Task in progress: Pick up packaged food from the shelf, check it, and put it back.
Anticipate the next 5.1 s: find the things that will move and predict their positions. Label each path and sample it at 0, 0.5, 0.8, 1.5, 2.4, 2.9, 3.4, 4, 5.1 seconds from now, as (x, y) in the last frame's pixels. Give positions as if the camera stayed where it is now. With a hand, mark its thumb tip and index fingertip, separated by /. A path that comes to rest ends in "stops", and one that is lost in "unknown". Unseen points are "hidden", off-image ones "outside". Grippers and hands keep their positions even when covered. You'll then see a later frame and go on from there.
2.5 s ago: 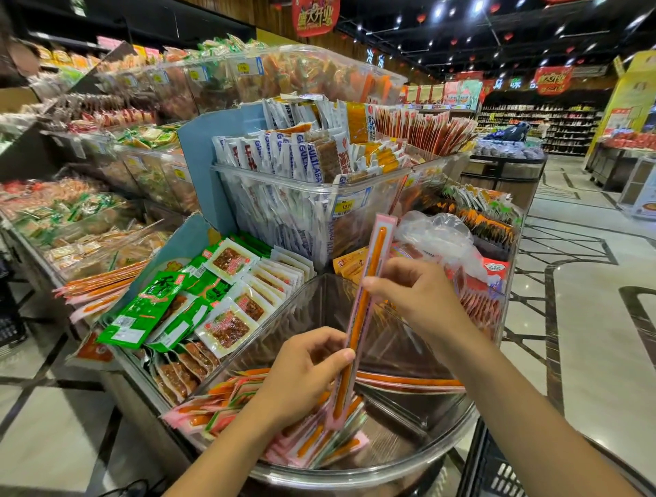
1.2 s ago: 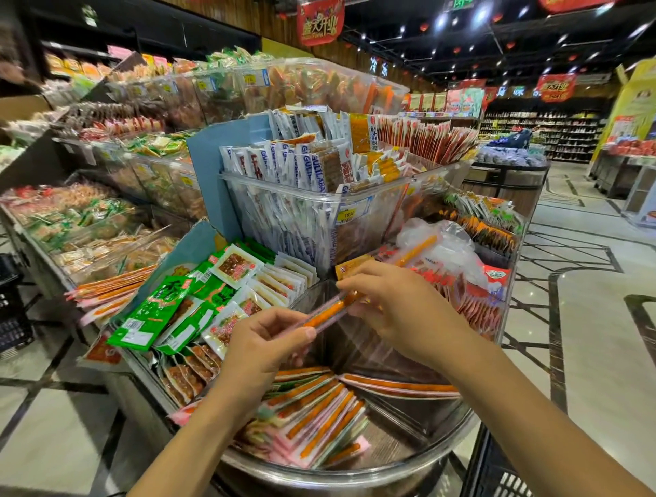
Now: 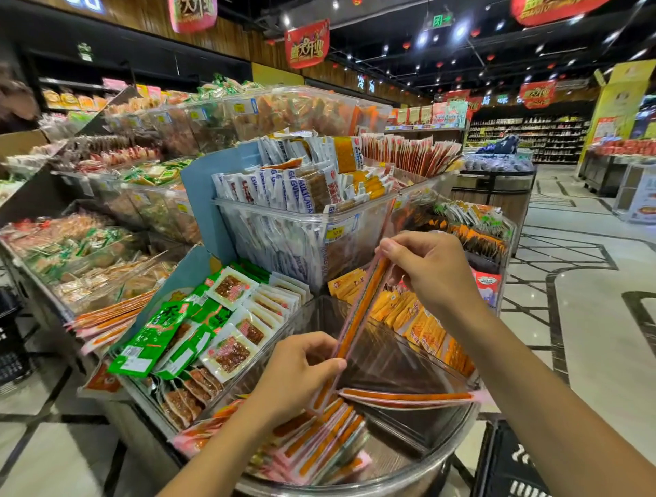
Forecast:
pink-wrapped snack stick: (355, 323) (380, 321) (393, 345) (410, 393) stops
pale green-wrapped snack stick: hidden hidden hidden hidden hidden hidden hidden (356, 380) (357, 357)
left hand: (345, 359)/(344, 361) (354, 365)/(348, 353) (355, 369)/(360, 359) (367, 392)/(368, 384) (277, 355)/(285, 319) (278, 350)/(285, 316) (279, 348)/(284, 315) (279, 349)/(286, 317) (354, 368)/(363, 367)
right hand: (385, 240)/(377, 257) (431, 276)/(415, 279) (429, 321)/(425, 309) (447, 373)/(451, 374) (297, 431)/(286, 414) (294, 448)/(286, 431) (291, 458)/(274, 429) (331, 322)/(350, 309) (358, 315)/(357, 320)

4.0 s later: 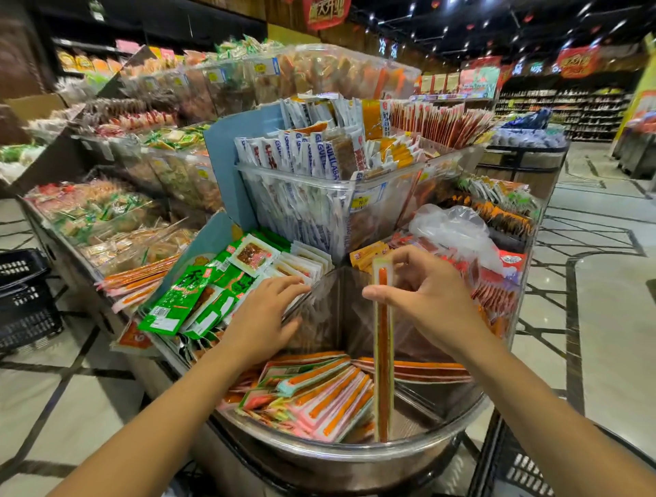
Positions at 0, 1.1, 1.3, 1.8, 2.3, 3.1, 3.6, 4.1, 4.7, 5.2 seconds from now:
pale green-wrapped snack stick: (383, 348) (383, 326) (391, 313) (400, 289) (398, 282) (397, 281) (412, 288) (406, 299) (422, 343) (431, 363)
left hand: (301, 317)/(309, 287) (379, 338)/(388, 337) (389, 353)/(390, 343) (387, 351)/(385, 342) (353, 333)/(357, 325) (385, 344)/(383, 329) (383, 351)/(377, 351) (365, 347)/(352, 337) (370, 345)/(357, 338) (374, 358)/(371, 357)
right hand: (361, 291)/(380, 279) (386, 286)/(384, 292) (396, 271)/(394, 279) (393, 286)/(394, 292) (383, 296)/(367, 273) (395, 277)/(405, 281) (431, 220)/(430, 232) (459, 241)/(452, 259) (462, 327)/(477, 337) (466, 351)/(473, 345)

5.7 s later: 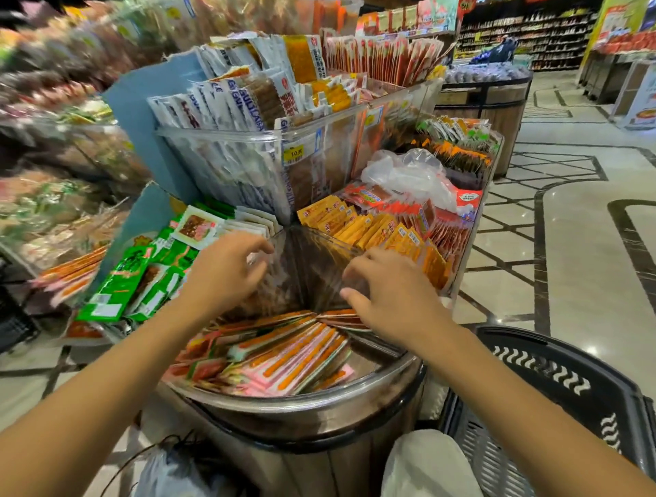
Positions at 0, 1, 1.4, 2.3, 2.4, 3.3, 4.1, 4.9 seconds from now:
pale green-wrapped snack stick: (377, 308) (363, 311) hidden hidden hidden hidden hidden hidden
pink-wrapped snack stick: hidden hidden (286, 304) (314, 274) (316, 272) (324, 240) (313, 229) (311, 239)
left hand: (265, 260)/(271, 254) (249, 280)/(250, 252) (250, 279)/(251, 251) (322, 314)/(326, 314) (321, 313)/(324, 313) (322, 317)/(323, 306) (304, 302)/(307, 299) (325, 293)/(324, 282)
right hand: (339, 287)/(341, 275) (278, 374)/(276, 364) (287, 286)/(282, 277) (333, 175)/(336, 195) (338, 173)/(335, 197) (325, 210)/(328, 224) (314, 256)/(303, 238) (308, 232)/(319, 231)

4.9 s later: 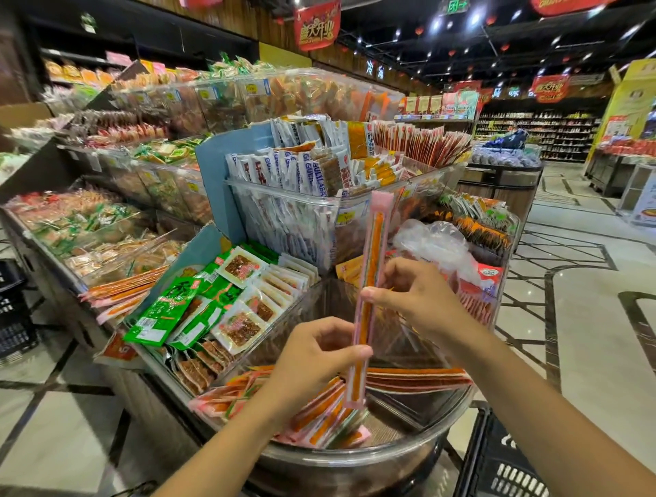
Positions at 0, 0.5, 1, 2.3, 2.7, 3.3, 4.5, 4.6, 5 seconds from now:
pink-wrapped snack stick: (369, 299) (369, 312) (366, 315) (409, 352) (410, 368) stops
teal-wrapped snack stick: hidden hidden hidden hidden hidden (303, 386) (355, 324) (375, 328) (380, 328)
left hand: (368, 349)/(368, 338) (354, 355)/(355, 352) (342, 355)/(346, 353) (363, 349)/(359, 344) (356, 361)/(364, 359) (282, 331)/(286, 316) (284, 328)/(288, 314) (290, 324)/(292, 315) (375, 375)/(376, 374)
right hand: (360, 291)/(371, 291) (400, 244)/(402, 240) (423, 242)/(412, 257) (444, 347)/(443, 350) (441, 344)/(448, 346) (319, 380)/(311, 373) (359, 282)/(372, 275) (378, 263)/(391, 258) (397, 248)/(413, 256)

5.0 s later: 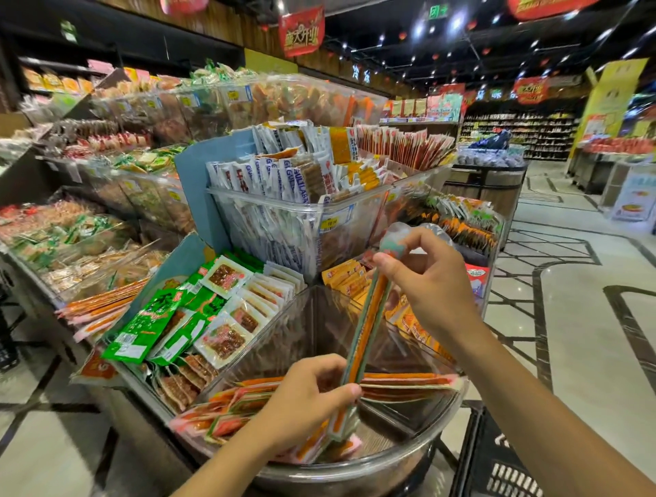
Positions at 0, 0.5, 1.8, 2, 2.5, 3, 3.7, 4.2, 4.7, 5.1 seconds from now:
teal-wrapped snack stick: (364, 336) (358, 345) (376, 315) (377, 322) (372, 296) (375, 310) (390, 320) (390, 353) (396, 373) (394, 374)
left hand: (361, 385)/(363, 383) (357, 387)/(362, 388) (337, 364)/(338, 357) (313, 342)/(307, 331) (357, 374)/(358, 359) (335, 377)/(340, 373) (338, 347)/(340, 334) (336, 357)/(336, 358) (335, 367)/(347, 369) (294, 320)/(302, 315)
right hand: (379, 255)/(395, 262) (376, 274)/(375, 272) (362, 326)/(349, 312) (368, 320)/(367, 314) (368, 291)/(382, 292) (406, 247)/(410, 243) (436, 307)/(437, 283) (424, 350)/(425, 349) (435, 358)/(437, 361) (356, 364)/(356, 365)

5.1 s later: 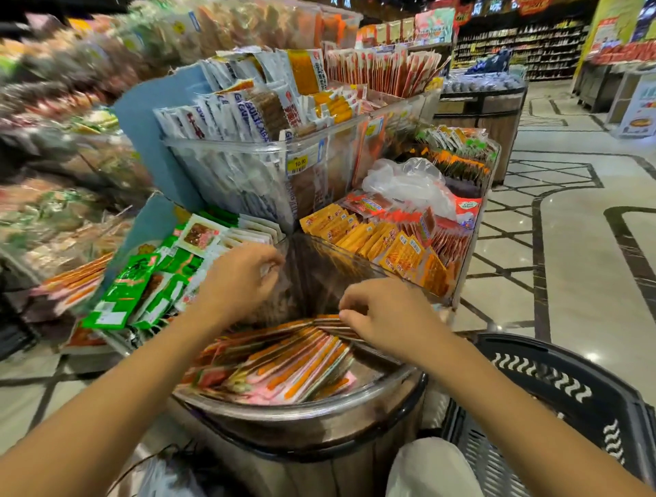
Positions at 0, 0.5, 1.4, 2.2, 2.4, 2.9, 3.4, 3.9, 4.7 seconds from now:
green-wrapped snack stick: hidden hidden (288, 300) (332, 269) (341, 276) (338, 283) (341, 263) (347, 238) (344, 239)
left hand: (274, 270)/(281, 265) (249, 298)/(255, 273) (251, 295)/(258, 271) (325, 311)/(331, 302) (337, 328)/(338, 323) (334, 329)/(335, 325) (334, 326)/(333, 311) (329, 325)/(326, 312) (272, 264)/(264, 251)
right hand: (337, 307)/(338, 308) (269, 361)/(250, 340) (279, 282)/(269, 268) (347, 179)/(344, 199) (363, 177)/(351, 193) (368, 183)/(350, 192) (342, 229)/(347, 245) (337, 251)/(341, 264) (336, 239)/(343, 237)

